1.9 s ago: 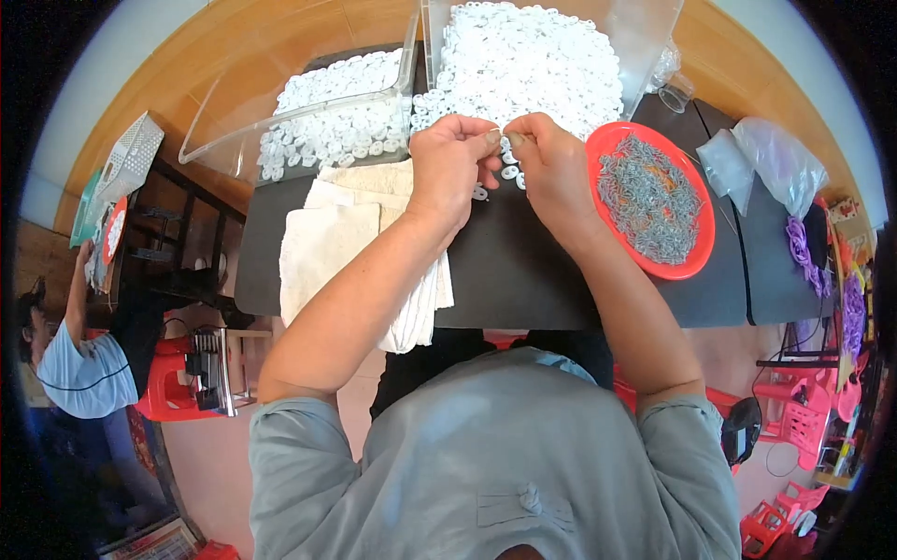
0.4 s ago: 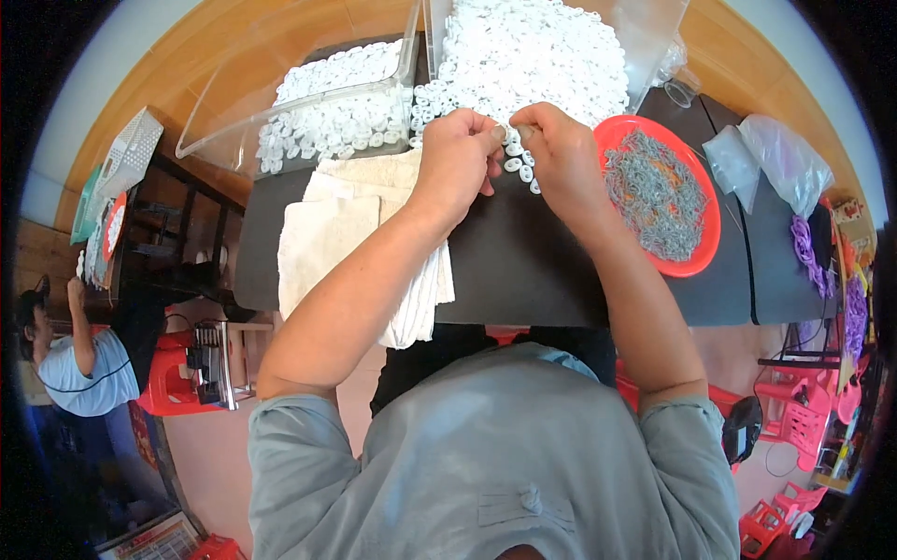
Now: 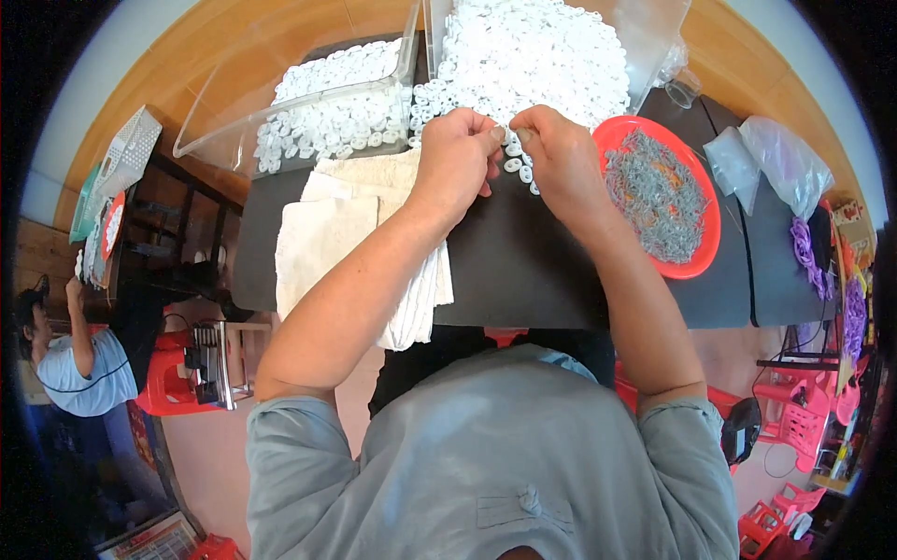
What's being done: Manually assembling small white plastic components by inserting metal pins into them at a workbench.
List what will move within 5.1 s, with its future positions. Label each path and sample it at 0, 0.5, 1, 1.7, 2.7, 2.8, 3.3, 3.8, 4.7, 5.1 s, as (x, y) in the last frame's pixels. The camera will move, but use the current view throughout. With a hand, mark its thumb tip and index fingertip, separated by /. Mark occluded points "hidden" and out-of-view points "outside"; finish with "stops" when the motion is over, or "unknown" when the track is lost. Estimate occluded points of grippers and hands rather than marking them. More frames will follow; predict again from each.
right hand: (525, 130)/(524, 125) (525, 138)/(518, 133) (522, 133)/(523, 130) (517, 136)/(517, 132) (519, 135)/(519, 129) (518, 134)/(517, 129) (513, 139)/(508, 136) stops

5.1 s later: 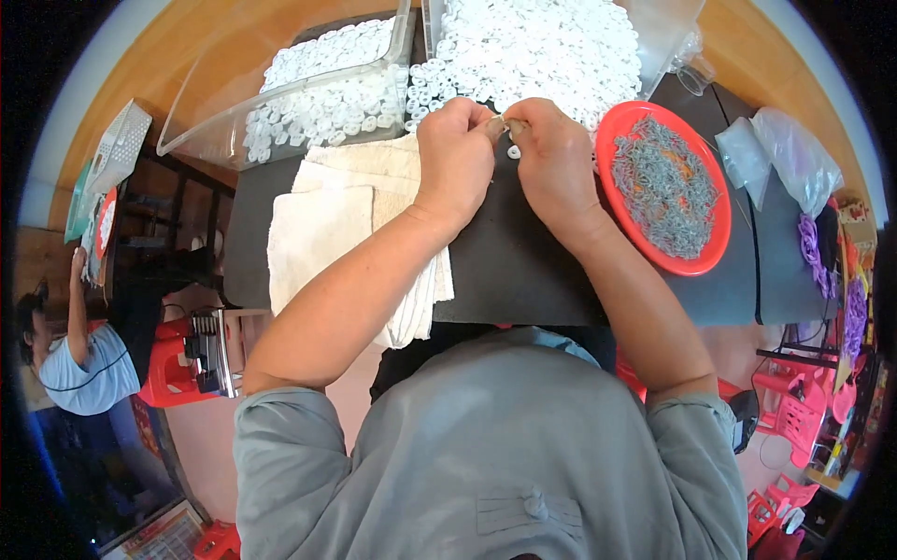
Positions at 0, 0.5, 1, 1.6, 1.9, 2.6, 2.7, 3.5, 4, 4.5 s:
small white plastic component: hidden hidden hidden (463, 173) (463, 173) (463, 173) (464, 167) (528, 106) stops
thin metal pin: (502, 119) (507, 121) (504, 121) (479, 86) (479, 87) (479, 87) (481, 85) (505, 94) (513, 100) (526, 103)
left hand: (498, 125)/(494, 137) (498, 126)/(493, 135) (496, 120)/(495, 131) (475, 81)/(474, 87) (475, 85)/(477, 91) (475, 85)/(477, 92) (478, 87)/(479, 92) (497, 93)/(494, 101) (502, 98)/(503, 107) (517, 102)/(520, 113)
right hand: (516, 123)/(515, 117) (519, 123)/(519, 121) (514, 124)/(513, 121) (485, 169)/(490, 160) (487, 180)/(492, 170) (497, 182)/(491, 176) (499, 182)/(493, 176) (535, 104)/(525, 106) (540, 103)/(530, 96) (539, 96)/(533, 101)

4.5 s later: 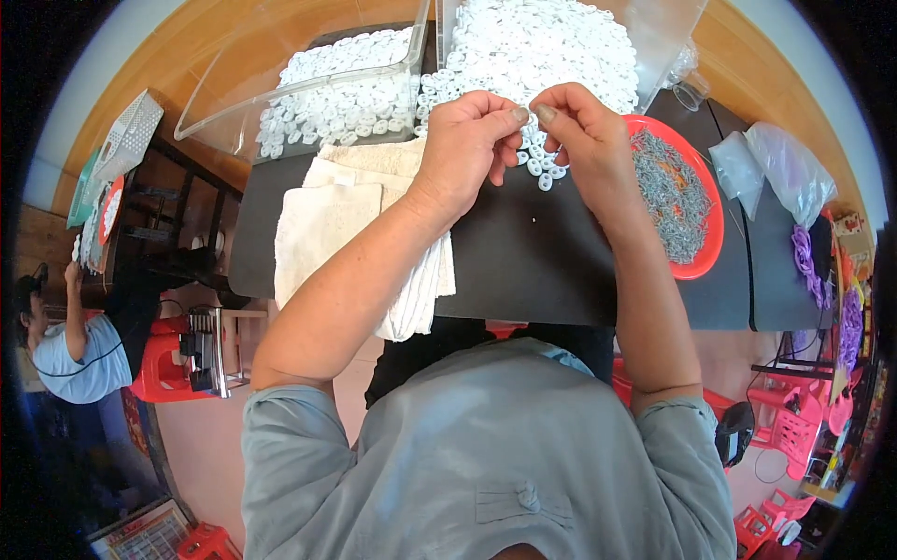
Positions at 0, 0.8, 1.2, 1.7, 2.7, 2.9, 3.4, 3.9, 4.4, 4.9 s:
small white plastic component: (535, 115) (541, 112) (537, 108) (534, 104) (539, 109) (534, 107) (541, 104) (547, 110) (549, 132) (547, 137)
left hand: (522, 112)/(524, 122) (509, 109)/(510, 121) (516, 109)/(513, 119) (516, 107)/(513, 117) (532, 115)/(526, 123) (527, 114)/(523, 122) (531, 114)/(525, 122) (542, 127)/(529, 115) (554, 157)/(544, 115) (550, 165)/(539, 124)
right hand: (542, 107)/(536, 112) (550, 105)/(542, 93) (546, 106)/(541, 92) (544, 104)/(540, 91) (551, 103)/(541, 111) (550, 103)/(537, 110) (552, 102)/(541, 112) (565, 103)/(551, 118) (561, 115)/(553, 142) (559, 123)/(554, 149)

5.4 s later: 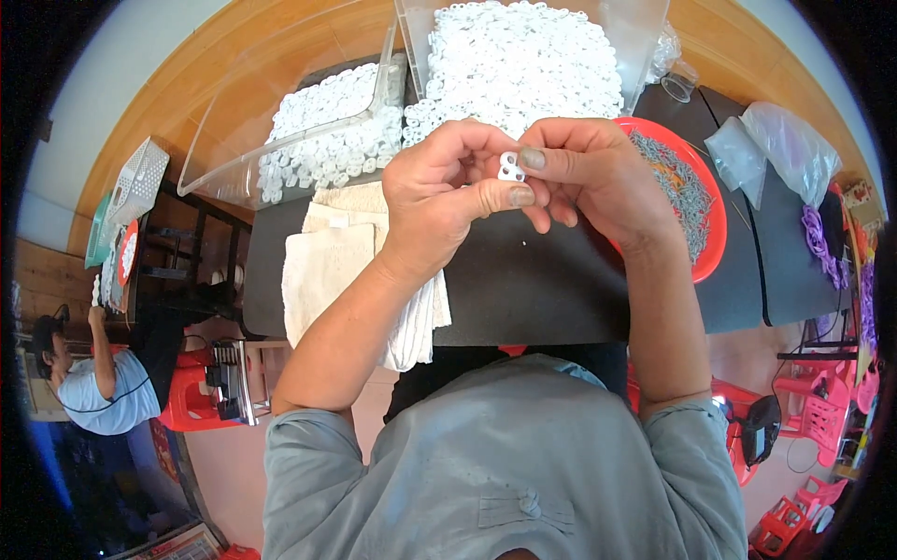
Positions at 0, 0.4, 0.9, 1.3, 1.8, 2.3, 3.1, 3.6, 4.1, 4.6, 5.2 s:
small white plastic component: (512, 168) (503, 172) (505, 148) (501, 137) (503, 141) (498, 150) (500, 148) (499, 151) (502, 166) (513, 152) (528, 156)
left hand: (528, 187)/(514, 149) (525, 191)/(509, 157) (527, 169)/(507, 148) (492, 144)/(490, 148) (497, 151)/(499, 160) (491, 158)/(491, 171) (481, 134)/(494, 149) (477, 139)/(492, 154) (491, 156)/(499, 167) (496, 166)/(503, 150) (506, 161)/(507, 158)
right hand: (525, 151)/(526, 175) (516, 160)/(522, 182) (515, 142)/(518, 162) (515, 132)/(511, 142) (513, 139)/(510, 134) (505, 143)/(499, 147) (509, 145)/(505, 142) (504, 144)/(499, 136) (507, 161)/(503, 154) (523, 146)/(518, 140) (530, 147)/(521, 143)

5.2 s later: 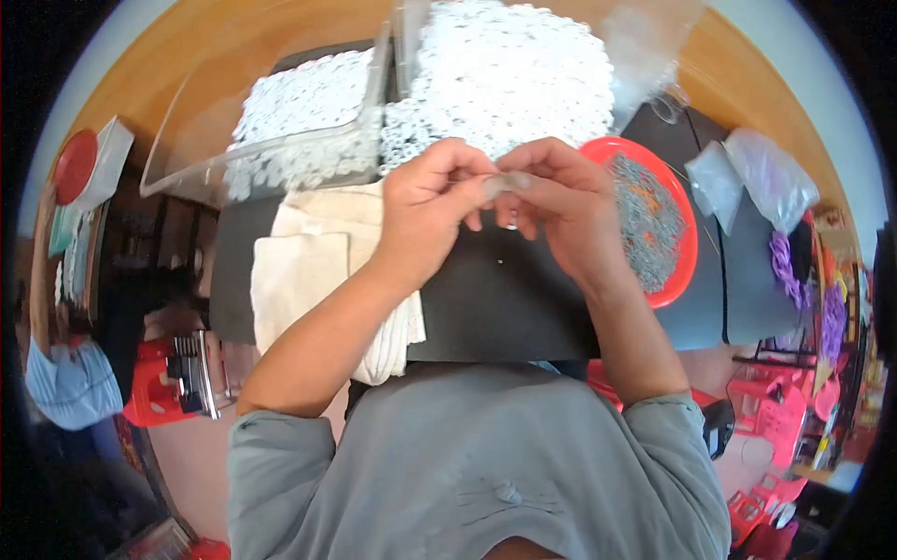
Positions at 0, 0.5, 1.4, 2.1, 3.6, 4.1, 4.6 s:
small white plastic component: (505, 181) (452, 175) (302, 389) hidden hidden hidden hidden
left hand: (481, 183)/(483, 180) (445, 179)/(446, 160) (285, 391)/(280, 378) (347, 287)/(349, 283) (361, 402)/(365, 405) (309, 473)/(310, 466) (313, 483)/(300, 479)
right hand: (508, 173)/(499, 166) (466, 180)/(462, 166) (515, 212)/(467, 190) (554, 169)/(510, 166) (431, 393)/(428, 386) (379, 357)/(383, 357) (388, 324)/(392, 324)

